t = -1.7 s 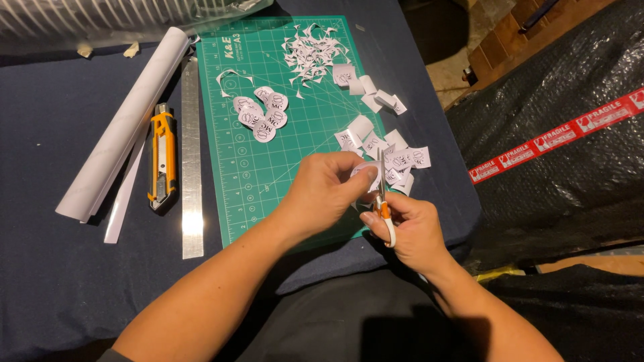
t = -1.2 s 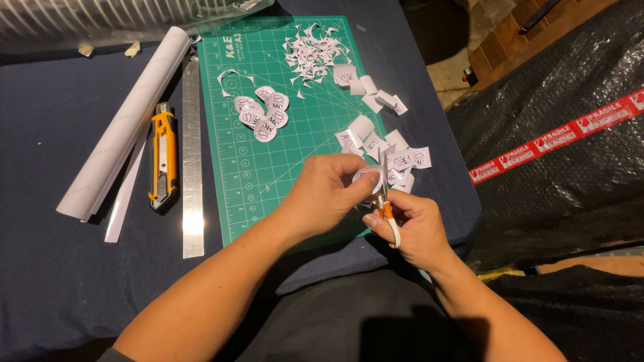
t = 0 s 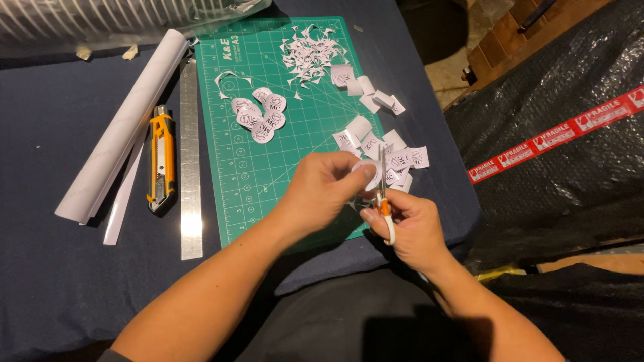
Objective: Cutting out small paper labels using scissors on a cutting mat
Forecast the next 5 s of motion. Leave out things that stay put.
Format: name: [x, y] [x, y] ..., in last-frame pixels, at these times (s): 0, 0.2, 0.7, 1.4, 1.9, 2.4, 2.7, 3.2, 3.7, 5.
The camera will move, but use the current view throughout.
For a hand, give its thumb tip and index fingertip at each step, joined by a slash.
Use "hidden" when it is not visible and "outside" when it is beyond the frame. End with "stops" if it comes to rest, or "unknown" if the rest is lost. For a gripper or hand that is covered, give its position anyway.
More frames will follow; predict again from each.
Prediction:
orange and white scissors: [383, 199] [379, 195] [384, 198] [385, 200] [386, 203] [386, 206] [386, 208] [388, 211] [389, 213] [434, 177]
round-cut white paper label: [368, 175] [366, 169] [368, 175] [367, 177] [366, 179] [364, 181] [364, 183] [363, 186] [362, 189] [269, 139]
left hand: [372, 171]/[374, 180] [368, 170]/[371, 180] [365, 173]/[365, 186] [370, 175]/[368, 190] [373, 177]/[372, 190] [366, 182]/[364, 193] [363, 182]/[362, 193] [363, 185]/[362, 196] [367, 191]/[358, 203] [341, 152]/[325, 149]
right hand: [363, 211]/[365, 199] [360, 209]/[363, 196] [363, 215]/[367, 203] [366, 215]/[369, 206] [367, 217]/[368, 203] [369, 222]/[369, 205] [371, 224]/[371, 207] [373, 229]/[371, 210] [375, 232]/[373, 215] [412, 186]/[415, 170]

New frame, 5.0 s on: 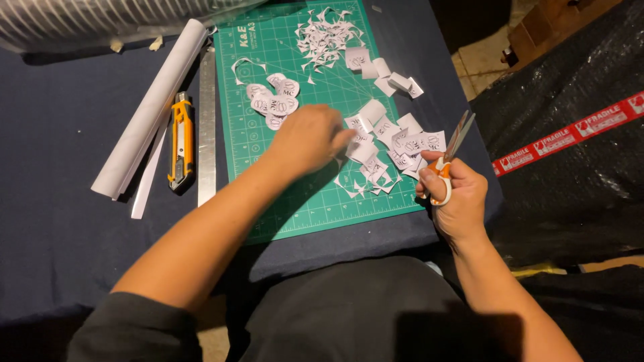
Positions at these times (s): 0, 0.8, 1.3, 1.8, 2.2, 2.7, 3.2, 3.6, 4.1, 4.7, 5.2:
orange and white scissors: [446, 161] [437, 163] [373, 133] [423, 107] [464, 105] [466, 104] [463, 103] stops
square white paper label: [357, 58] [357, 58] [357, 58] [357, 58] [357, 58] [355, 62] [353, 66] [362, 66] [375, 66] hidden hidden
bunch of white paper trimmings: [354, 187] [342, 177] [339, 176] hidden hidden hidden hidden hidden hidden hidden hidden
left hand: [348, 134]/[333, 132] [325, 183]/[326, 184] [353, 199]/[326, 159] [357, 129]/[326, 89] [347, 68]/[335, 22] [364, 53]/[360, 54] [346, 54]/[350, 53] [369, 76]/[380, 73] [363, 59]/[352, 68] [371, 84]/[375, 76] [398, 87]/[392, 86]
right hand: [421, 170]/[426, 154] [408, 172]/[420, 150] [355, 156]/[367, 113] [403, 119]/[422, 89] [441, 111]/[464, 89] [445, 107]/[459, 94] [440, 109]/[454, 96] [437, 111]/[451, 97] [437, 111]/[449, 98] [438, 109]/[452, 94] [439, 109]/[454, 96]

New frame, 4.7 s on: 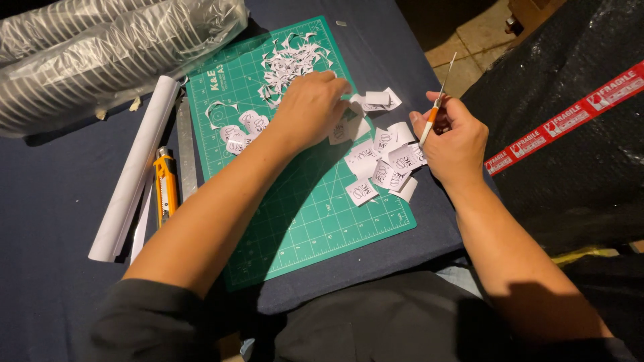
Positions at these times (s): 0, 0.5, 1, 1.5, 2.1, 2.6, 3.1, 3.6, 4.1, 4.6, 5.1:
orange and white scissors: [435, 109] [437, 106] [436, 107] [395, 151] [401, 162] [377, 195] [363, 185] [386, 165] [361, 198] stops
square white paper label: [376, 99] [384, 89] [353, 84] [347, 164] [360, 174] [348, 185] [338, 171] [352, 178] [339, 170] [332, 174] [332, 175]
left hand: [342, 101]/[345, 93] [373, 96]/[368, 96] [337, 87]/[343, 99] [348, 167]/[351, 163] [359, 187]/[358, 188] [356, 184]/[360, 182] [338, 163]/[345, 164] [359, 174]/[357, 174] [345, 164]/[344, 167] [337, 172]/[342, 180] [338, 176]/[343, 181]
right hand: [415, 115]/[427, 97] [416, 114]/[430, 98] [415, 116]/[428, 98] [365, 163]/[380, 137] [370, 177]/[382, 151] [355, 225]/[354, 198] [357, 211]/[353, 196] [359, 177]/[372, 151] [349, 218]/[348, 201] [349, 211]/[348, 210] [348, 209]/[348, 213]

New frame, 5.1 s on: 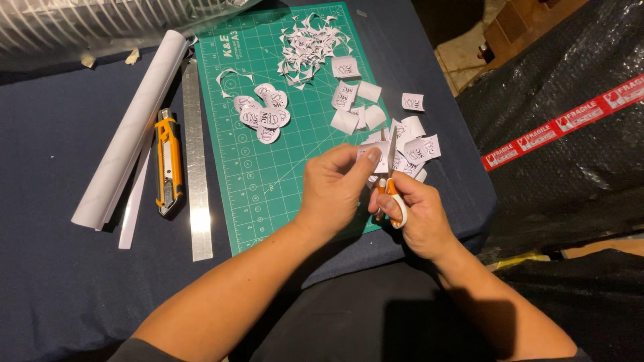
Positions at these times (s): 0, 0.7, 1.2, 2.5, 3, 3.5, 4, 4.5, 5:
right hand: [376, 194]/[371, 200] [376, 196]/[373, 198] [380, 201]/[374, 181] [383, 207]/[378, 181] [385, 210]/[378, 183] [370, 201]/[372, 178] [367, 203]/[369, 178] [373, 204]/[371, 180] [376, 207]/[373, 183]

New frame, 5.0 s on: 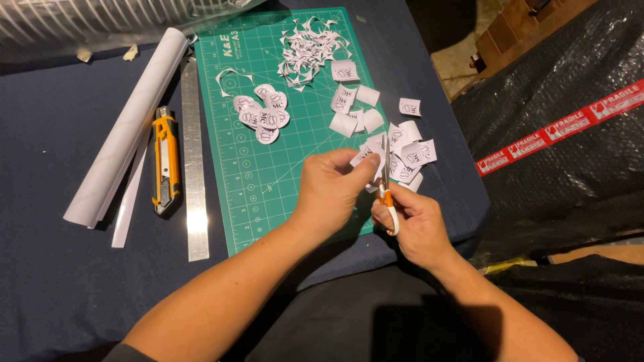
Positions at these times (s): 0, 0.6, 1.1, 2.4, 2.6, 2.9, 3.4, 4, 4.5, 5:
left hand: [377, 160]/[379, 163] [376, 162]/[377, 169] [369, 165]/[371, 169] [373, 164]/[375, 176] [373, 166]/[373, 177] [372, 164]/[371, 176] [373, 166]/[374, 177] [374, 167]/[375, 178] [378, 164]/[379, 173] [376, 163]/[382, 166]

